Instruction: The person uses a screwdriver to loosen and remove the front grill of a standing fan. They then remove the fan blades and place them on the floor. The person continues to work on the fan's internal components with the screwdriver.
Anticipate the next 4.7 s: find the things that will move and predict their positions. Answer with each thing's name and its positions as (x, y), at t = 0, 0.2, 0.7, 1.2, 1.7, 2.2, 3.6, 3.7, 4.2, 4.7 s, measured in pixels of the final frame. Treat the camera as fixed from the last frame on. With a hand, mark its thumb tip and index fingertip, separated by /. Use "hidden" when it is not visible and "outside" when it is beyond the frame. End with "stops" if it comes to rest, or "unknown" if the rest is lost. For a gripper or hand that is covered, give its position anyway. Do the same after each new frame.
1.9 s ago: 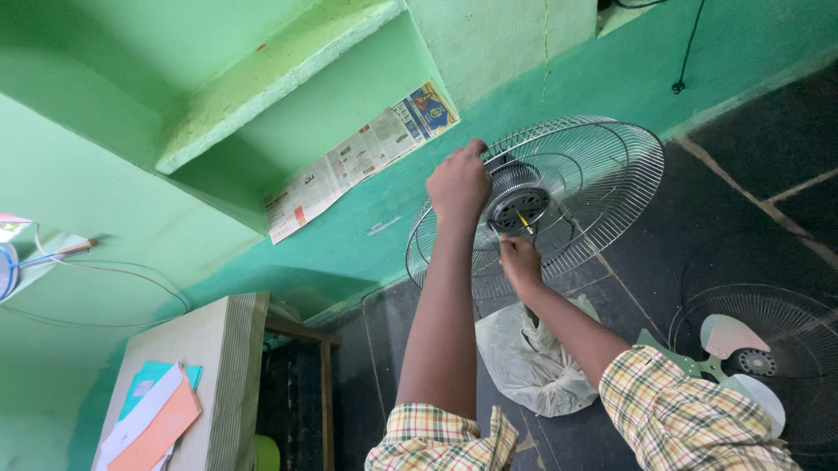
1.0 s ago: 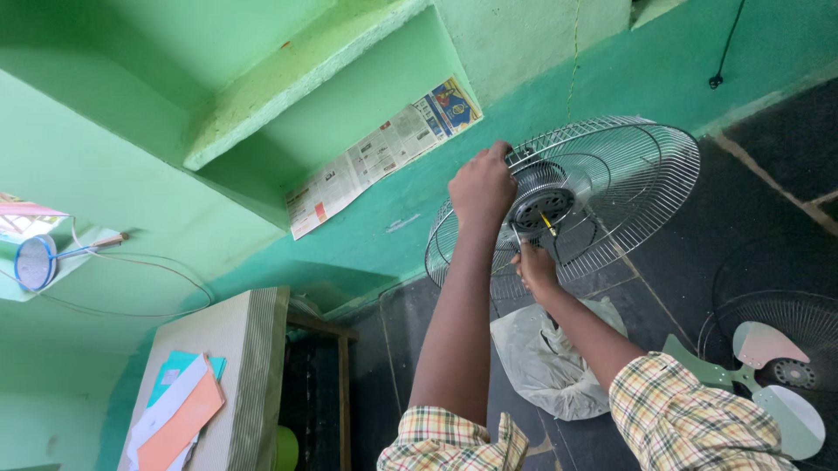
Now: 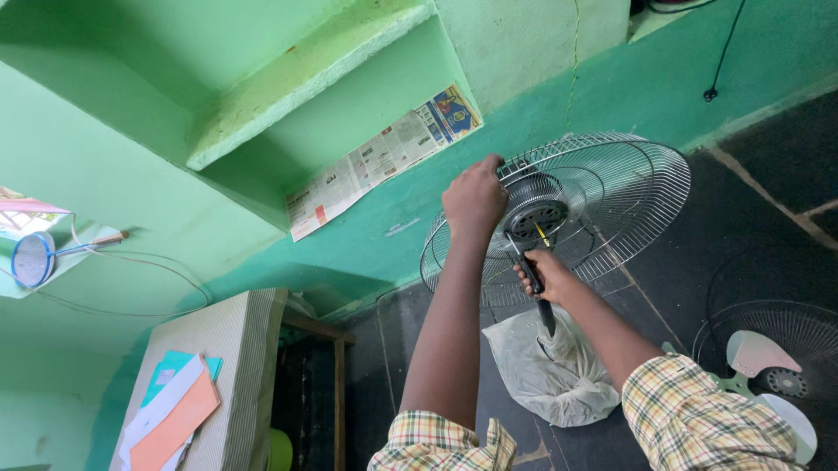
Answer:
black-handled screwdriver: (524, 264) (520, 268) (521, 262) (520, 267) (530, 245) (517, 269) (518, 269) (518, 269) (518, 267) (514, 254)

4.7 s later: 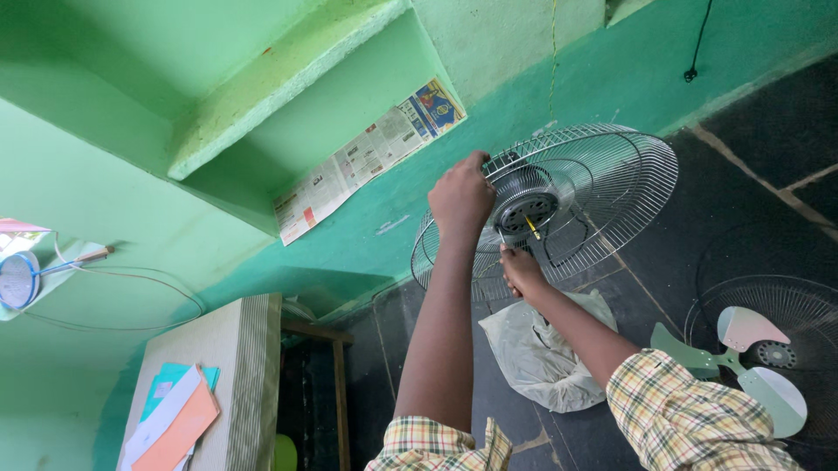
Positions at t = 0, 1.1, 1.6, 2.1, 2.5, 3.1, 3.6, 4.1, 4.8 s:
black-handled screwdriver: (504, 246) (515, 261) (514, 258) (512, 262) (512, 255) (510, 259) (508, 257) (508, 266) (506, 258)
standing fan with wire rear grille: (537, 209) (539, 214) (535, 213) (532, 213) (533, 214) (533, 216) (533, 222) (535, 225) (526, 225)
left hand: (476, 180)/(484, 159) (479, 183)/(487, 163) (472, 183)/(481, 163) (472, 183)/(480, 164) (473, 185)/(479, 167) (472, 194)/(479, 171) (471, 197)/(478, 176) (471, 199)/(479, 178) (462, 202)/(467, 181)
right hand: (505, 247)/(503, 264) (515, 247)/(512, 259) (517, 245)/(514, 265) (512, 249)/(516, 268) (503, 260)/(516, 265) (498, 263)/(510, 267) (506, 258)/(511, 266) (505, 263)/(506, 274) (506, 268)/(518, 260)

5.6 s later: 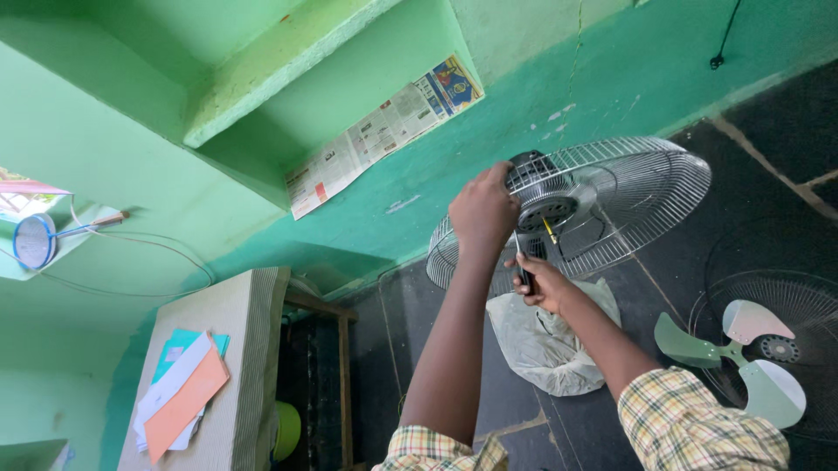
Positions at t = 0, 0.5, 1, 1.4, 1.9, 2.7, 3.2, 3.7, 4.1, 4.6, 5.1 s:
black-handled screwdriver: (524, 268) (537, 305) (536, 343) (524, 338) (525, 344) (515, 342) (522, 338) (517, 337) (527, 335) stops
standing fan with wire rear grille: (557, 212) (557, 263) (551, 287) stops
left hand: (501, 191)/(507, 167) (514, 278)/(515, 242) (532, 358)/(516, 360) (533, 345)/(523, 340) (513, 339)/(523, 337) (516, 345)/(517, 343) (526, 338)/(523, 337) (523, 341)/(526, 342) (523, 335)/(528, 342) (526, 340)/(532, 341) (525, 335)/(534, 337)
right hand: (521, 254)/(511, 266) (533, 313)/(534, 329) (536, 337)/(527, 333) (530, 329)/(529, 328) (518, 324)/(515, 322) (518, 321)/(517, 325) (516, 318)/(515, 319) (515, 312)/(513, 316) (520, 308)/(517, 309) stops

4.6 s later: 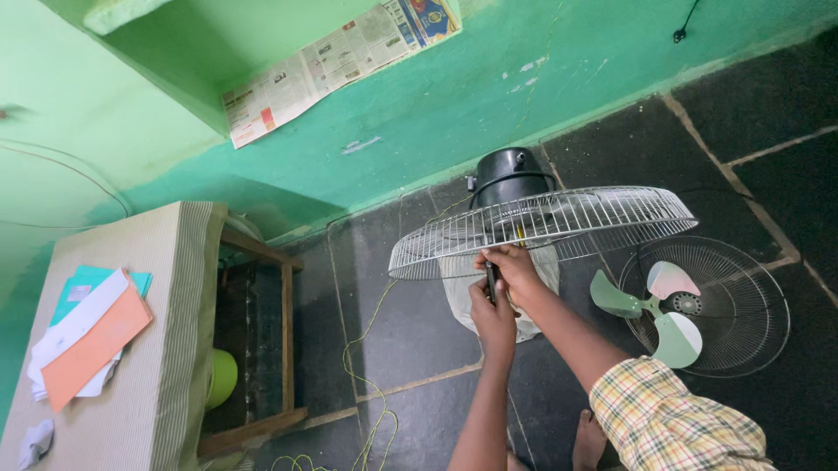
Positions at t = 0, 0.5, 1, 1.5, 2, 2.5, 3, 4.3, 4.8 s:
left hand: (490, 281)/(494, 283) (489, 277)/(497, 280) (479, 278)/(493, 281) (473, 278)/(486, 279) (476, 279)/(474, 279) (483, 283)/(478, 282) (481, 284)/(476, 284) (490, 291)/(478, 283) (479, 290)/(475, 278)
right hand: (485, 251)/(482, 253) (486, 250)/(484, 250) (484, 246)/(483, 243) (482, 241)/(483, 233) stops

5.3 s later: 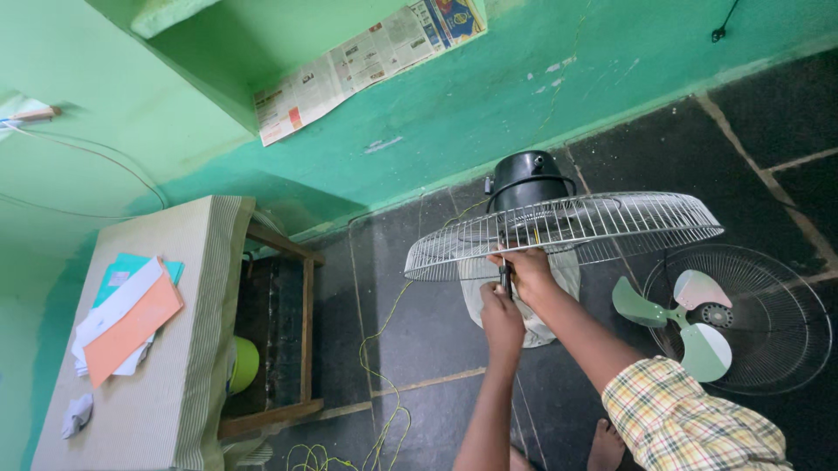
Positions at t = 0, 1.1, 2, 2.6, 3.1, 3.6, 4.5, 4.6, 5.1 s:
black-handled screwdriver: (505, 275) (501, 276) (495, 274) (496, 274) (498, 304) (496, 310) (548, 255) (548, 258) (541, 256)
left hand: (502, 284)/(499, 283) (495, 277)/(502, 278) (494, 277)/(503, 278) (485, 276)/(501, 277) (487, 302)/(506, 300) (486, 310)/(506, 309) (507, 248)/(499, 241) (508, 247)/(501, 240) (501, 243)/(503, 240)
right hand: (503, 248)/(502, 243) (503, 243)/(505, 236) (503, 234)/(506, 227) (500, 234)/(500, 236) (500, 247)/(501, 247) (499, 247)/(499, 249) (535, 255)/(539, 263) (535, 252)/(540, 256) (535, 250)/(544, 247)

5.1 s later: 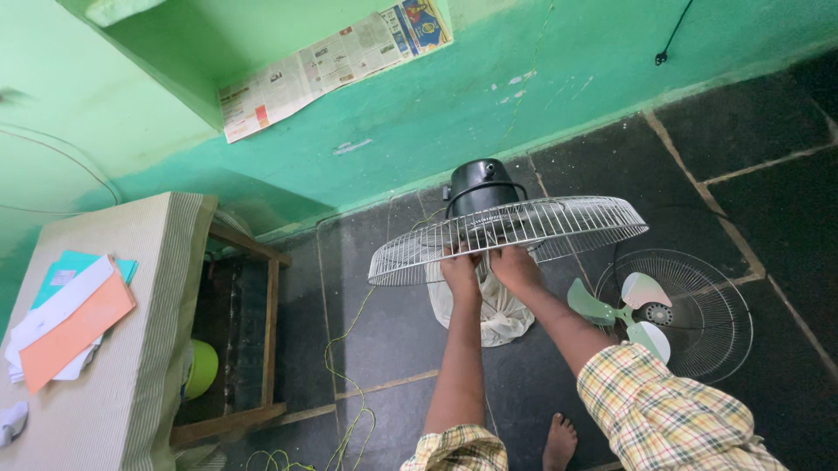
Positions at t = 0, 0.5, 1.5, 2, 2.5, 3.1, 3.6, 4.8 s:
black-handled screwdriver: (498, 253) hidden hidden hidden (500, 279) (532, 312) (639, 332) (625, 356)
small metal screw: hidden hidden hidden hidden (473, 278) (504, 305) hidden hidden
left hand: (460, 240)/(462, 237) (458, 238)/(464, 237) (454, 237)/(459, 235) (457, 257)/(465, 258) (468, 280)/(470, 275) (505, 308)/(506, 302) (621, 298)/(618, 284) (624, 331)/(626, 329)
right hand: (492, 247)/(500, 245) (492, 248)/(497, 245) (491, 250)/(498, 249) (491, 251)/(498, 250) (486, 279)/(480, 276) (512, 312)/(511, 305) (634, 301)/(630, 297) (628, 339)/(629, 331)

